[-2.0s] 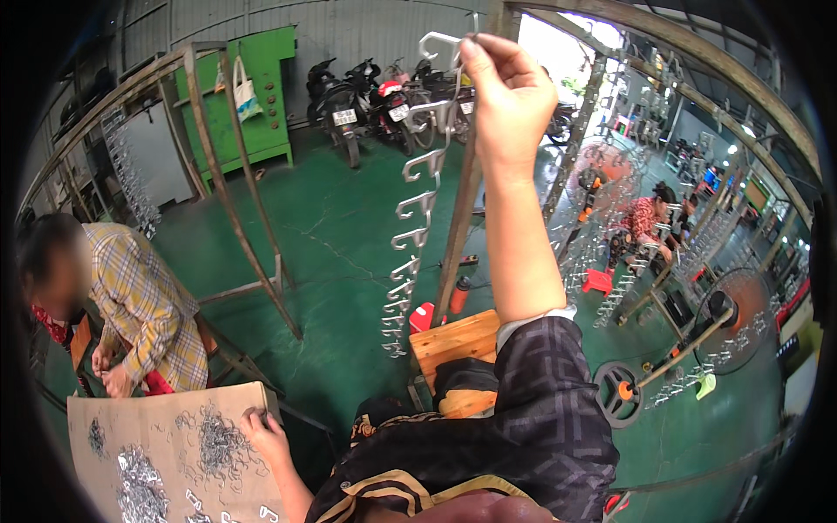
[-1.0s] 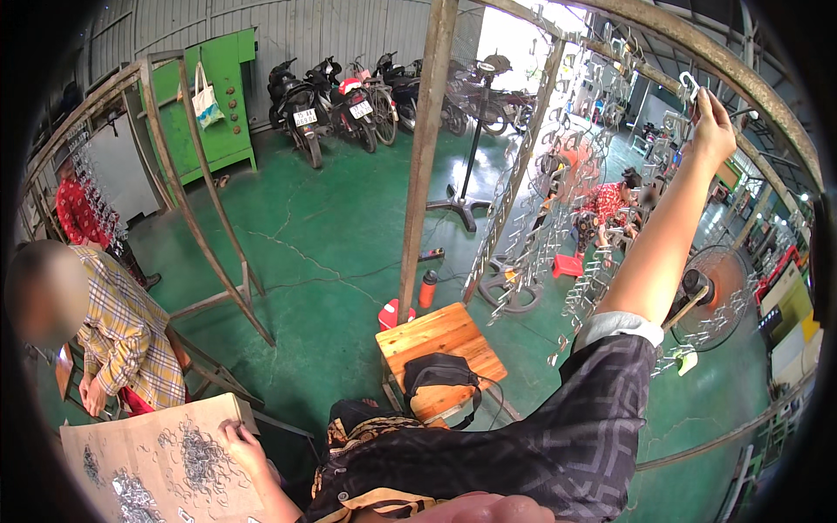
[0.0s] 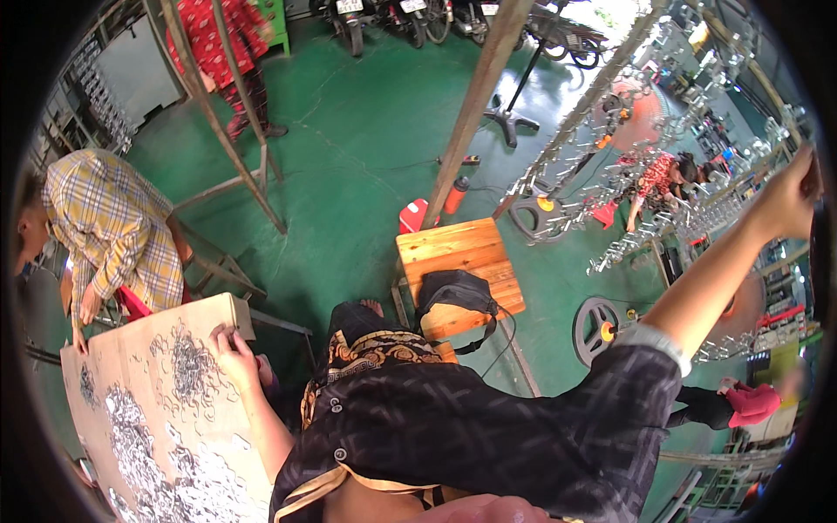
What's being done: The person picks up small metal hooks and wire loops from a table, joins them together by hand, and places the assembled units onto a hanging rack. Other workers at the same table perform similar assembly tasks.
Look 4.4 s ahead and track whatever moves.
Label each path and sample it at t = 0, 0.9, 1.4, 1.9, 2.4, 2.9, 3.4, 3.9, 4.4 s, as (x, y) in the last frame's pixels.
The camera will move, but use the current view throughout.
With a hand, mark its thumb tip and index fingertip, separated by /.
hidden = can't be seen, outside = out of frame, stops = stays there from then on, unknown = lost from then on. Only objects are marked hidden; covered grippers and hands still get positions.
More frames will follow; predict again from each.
black shoulder bag: (456, 294) (456, 294) (456, 294) (456, 294) (456, 294) (479, 392) (451, 410) (455, 402) (475, 435)
left hand: (233, 335)/(230, 333) (235, 402)/(227, 399) (278, 503)/(269, 506) (273, 497)/(264, 501) (289, 496)/(278, 499) (303, 501)/(293, 498) (297, 507)/(288, 504) (290, 508)/(285, 506) (282, 505)/(279, 505)

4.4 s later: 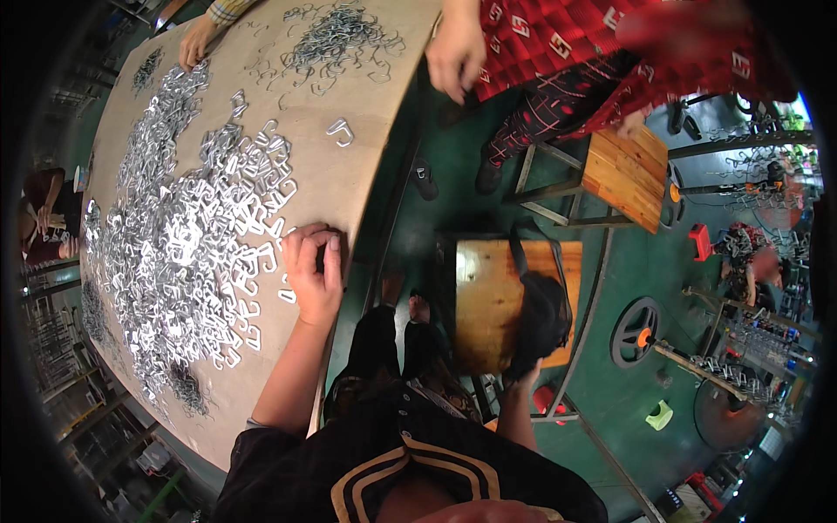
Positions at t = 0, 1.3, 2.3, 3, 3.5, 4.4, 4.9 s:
black shoulder bag: (540, 320) hidden hidden (555, 392) (543, 369) (622, 349) (622, 349)
wooden stool with metal legs: (510, 303) (510, 303) (510, 303) (510, 303) (510, 303) (509, 327) (561, 317)
dark flip-flop: hidden (437, 185) (468, 224) (408, 221) (389, 245) hidden hidden
dark flip-flop: (425, 179) (425, 179) (482, 196) (431, 239) (419, 259) stops
left hand: (333, 242)/(330, 238) (433, 172)/(422, 168) (460, 224)/(468, 219) (406, 255)/(409, 252) (411, 294)/(406, 280) (469, 279)/(469, 285) (538, 260)/(535, 264)
right hand: (540, 354)/(529, 339) (496, 368)/(486, 365) (493, 400)/(483, 398) (491, 392)/(482, 388) (513, 393)/(504, 385) (568, 335)/(559, 339) (615, 325)/(605, 327)

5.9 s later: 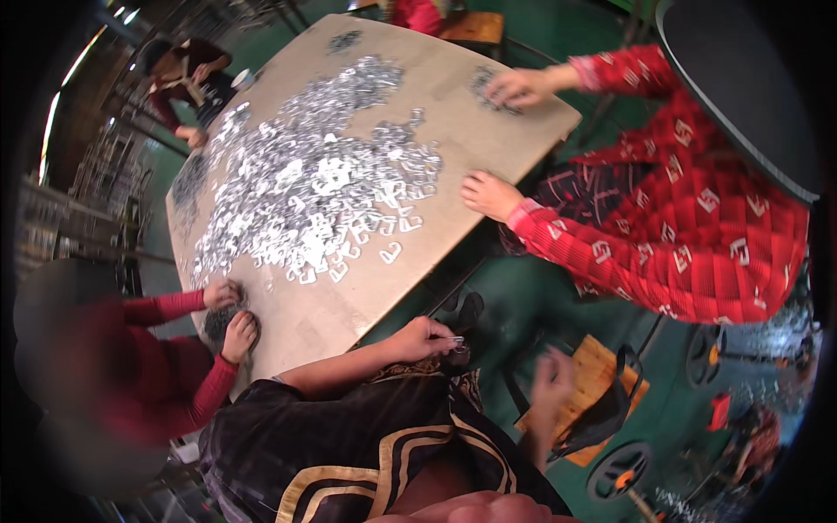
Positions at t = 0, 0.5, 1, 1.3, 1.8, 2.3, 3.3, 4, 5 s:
small bunch of linked hooks and wire loops: (452, 343) (414, 325) (463, 260) (438, 247) (404, 263) (380, 272) (363, 285) (381, 288) (391, 304)
handful of dark wire loops: hidden hidden hidden (245, 325) (287, 310) (318, 321) (298, 320) stops
left hand: (454, 346)/(449, 350) (413, 327)/(406, 322) (309, 287)/(305, 286) (267, 314)/(245, 326) (305, 318)/(297, 314) (300, 304)/(298, 304) (328, 304)/(331, 303) (372, 298)/(365, 294) (392, 311)/(387, 307)
right hand: (548, 367)/(554, 355) (422, 327)/(425, 318) (470, 261)/(470, 259) (443, 252)/(445, 248) (408, 272)/(410, 266) (385, 280)/(387, 275) (370, 292)/(374, 290) (390, 291)/(392, 285) (414, 265)/(411, 252)

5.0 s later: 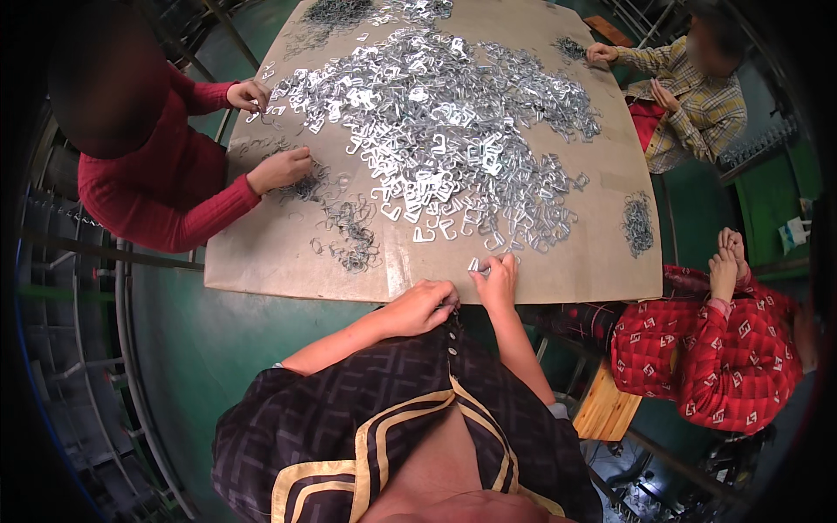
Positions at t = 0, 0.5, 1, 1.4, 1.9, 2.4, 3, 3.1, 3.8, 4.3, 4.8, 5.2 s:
small bunch of linked hooks and wire loops: (452, 303) (453, 307) (460, 283) (460, 273) (450, 268) (435, 257) (429, 253) (432, 256) (442, 268) (459, 274) (466, 258) (499, 291)
left hand: (447, 308)/(448, 302) (449, 310)/(451, 303) (459, 293)/(459, 284) (442, 285)/(440, 279) (322, 245)/(318, 246) (328, 227)/(331, 227) (415, 260)/(410, 251) (419, 261)/(415, 253) (437, 270)/(435, 266) (457, 273)/(454, 268) (458, 266)/(452, 260) (444, 205)/(414, 181)
right hand: (473, 276)/(482, 266) (480, 287)/(485, 273) (482, 269)/(485, 263) (470, 272)/(474, 269) (462, 271)/(466, 270) (448, 261)/(449, 258) (436, 257)/(439, 252) (436, 259)/(439, 254) (511, 268)/(513, 252) (484, 246)/(483, 239) (481, 255)/(483, 250) (513, 297)/(513, 294)

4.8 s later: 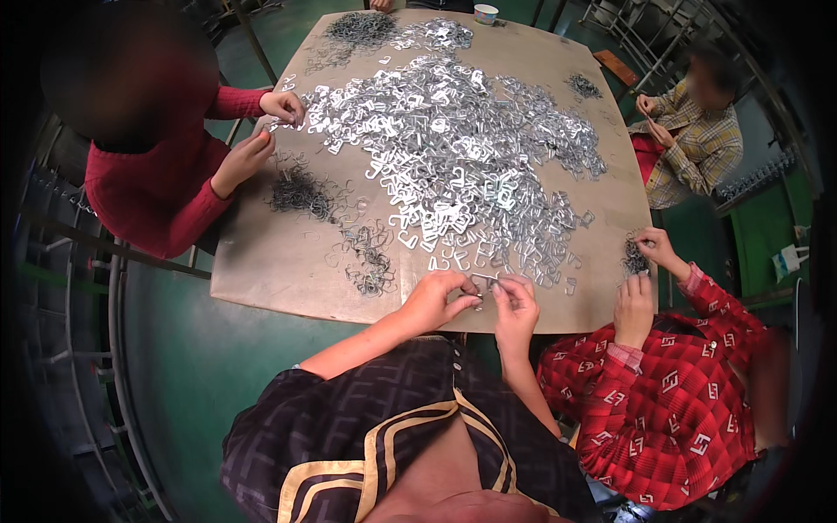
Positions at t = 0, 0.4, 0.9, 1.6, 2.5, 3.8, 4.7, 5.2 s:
small bunch of linked hooks and wire loops: (480, 290) (508, 322) (488, 362) (453, 364) (438, 350) (435, 358) (431, 331) (429, 340)
handful of silver hooks: hidden (436, 226) (463, 282) stops
left hand: (473, 298)/(468, 291) (457, 235)/(429, 209) (405, 245)/(404, 235) (411, 256)/(413, 233) (391, 240)/(390, 239) (432, 364)/(431, 361) (425, 348)/(425, 339) (388, 300)/(388, 297)
right hand: (494, 288)/(496, 283) (521, 328)/(521, 325) (497, 371)/(499, 366) (464, 371)/(466, 366) (445, 357)/(449, 354) (466, 301)/(471, 289) (436, 326)/(437, 327) (438, 340)/(438, 339)

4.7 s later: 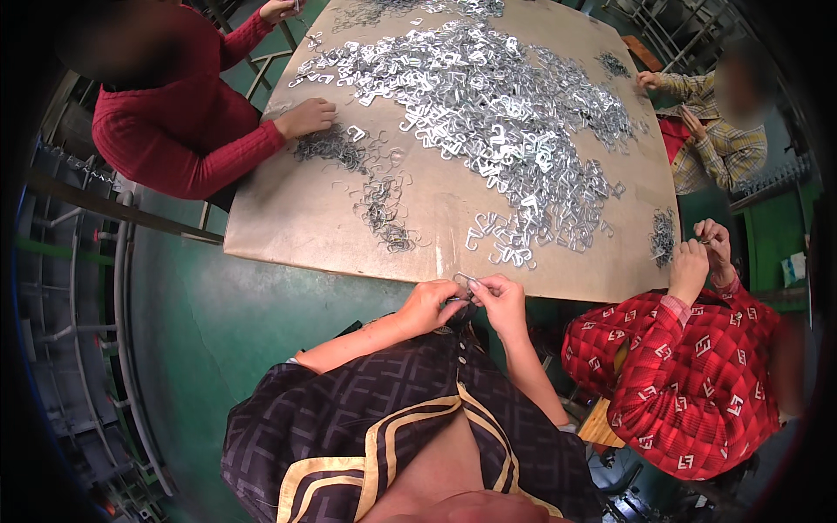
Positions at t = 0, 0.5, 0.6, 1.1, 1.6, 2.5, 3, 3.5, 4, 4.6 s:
small bunch of linked hooks and wire loops: (467, 289) (463, 299) (464, 299) (464, 293) (472, 291) (460, 290) (460, 275) (456, 276) (452, 277) (464, 288)
left hand: (461, 306)/(462, 297) (421, 256)/(420, 254) (423, 253)/(419, 250) (457, 295)/(456, 291) (468, 293)/(468, 288) (462, 293)/(461, 288) (457, 285)/(454, 282) (400, 235)/(397, 233) (440, 269)/(437, 265) (463, 290)/(459, 285)
right hand: (472, 284)/(472, 286) (473, 299)/(473, 298) (471, 297)/(471, 296) (468, 299)/(468, 296) (494, 287)/(498, 280) (499, 268)/(502, 259) (470, 279)/(474, 271) (469, 282)/(472, 276) (465, 283)/(475, 265) (500, 265)/(509, 254)

